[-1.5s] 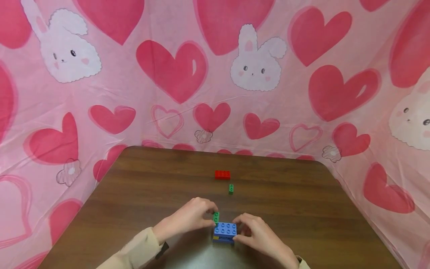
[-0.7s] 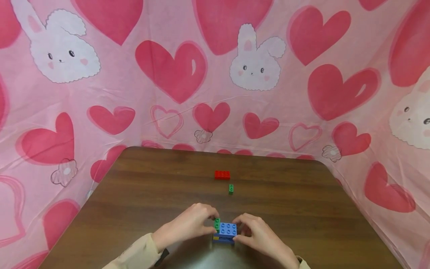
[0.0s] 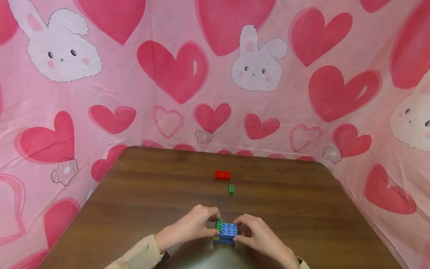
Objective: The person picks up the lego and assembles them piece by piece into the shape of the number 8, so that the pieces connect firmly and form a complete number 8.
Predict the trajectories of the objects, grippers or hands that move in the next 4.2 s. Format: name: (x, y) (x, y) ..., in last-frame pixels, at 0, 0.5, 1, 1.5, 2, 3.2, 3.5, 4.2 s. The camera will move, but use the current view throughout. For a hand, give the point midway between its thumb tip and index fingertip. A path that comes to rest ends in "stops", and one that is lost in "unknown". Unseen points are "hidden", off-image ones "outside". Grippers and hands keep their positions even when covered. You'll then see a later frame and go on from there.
right hand: (232, 236) (232, 236) (232, 236) (232, 236) (233, 236) (237, 222) (238, 217) (237, 208)

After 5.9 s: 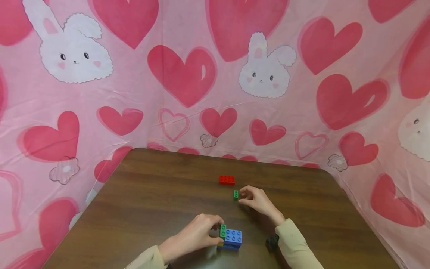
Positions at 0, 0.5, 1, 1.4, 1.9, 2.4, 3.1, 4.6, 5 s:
small green lego brick: (236, 194) (236, 195) (236, 195) (236, 195) (237, 196) (239, 197) (239, 202) (243, 216) (243, 219)
right hand: (239, 199) (238, 197) (237, 197) (236, 197) (237, 198) (238, 199) (239, 205) (243, 220) (242, 223)

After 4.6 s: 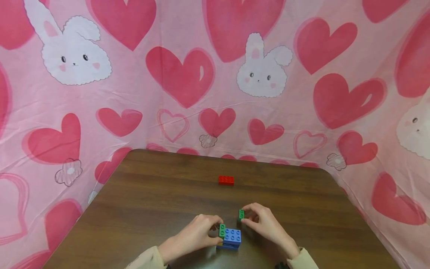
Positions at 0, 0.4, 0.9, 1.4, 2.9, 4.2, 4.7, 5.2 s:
small green lego brick: (241, 214) (241, 217) (241, 220) (241, 222) (240, 227) (239, 232) stops
right hand: (241, 219) (241, 222) (241, 225) (241, 227) (240, 231) (239, 237) stops

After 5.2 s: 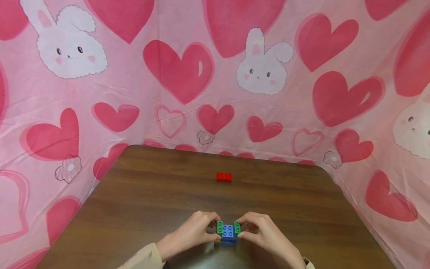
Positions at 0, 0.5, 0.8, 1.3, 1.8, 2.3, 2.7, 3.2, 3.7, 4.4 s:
left hand: (220, 234) (220, 234) (220, 233) (213, 226) (212, 206) (214, 192) (214, 185) (216, 181) stops

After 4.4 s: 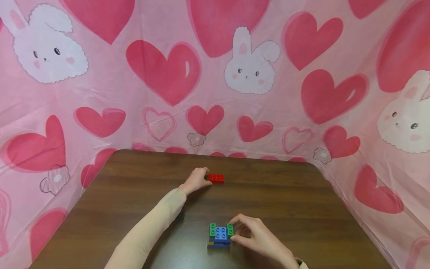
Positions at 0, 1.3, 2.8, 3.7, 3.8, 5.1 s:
red lego brick: (216, 179) (215, 179) (215, 184) (218, 190) (218, 192) (221, 203)
left hand: (211, 180) (210, 180) (210, 184) (212, 191) (212, 192) (214, 205)

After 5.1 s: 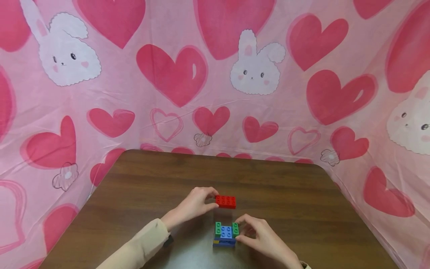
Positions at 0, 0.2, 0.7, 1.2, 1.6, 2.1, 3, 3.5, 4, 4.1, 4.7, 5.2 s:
red lego brick: (226, 202) (225, 202) (227, 207) (228, 211) (229, 215) (229, 221) (228, 225) stops
left hand: (219, 204) (219, 205) (220, 209) (220, 213) (220, 217) (220, 224) (219, 228) stops

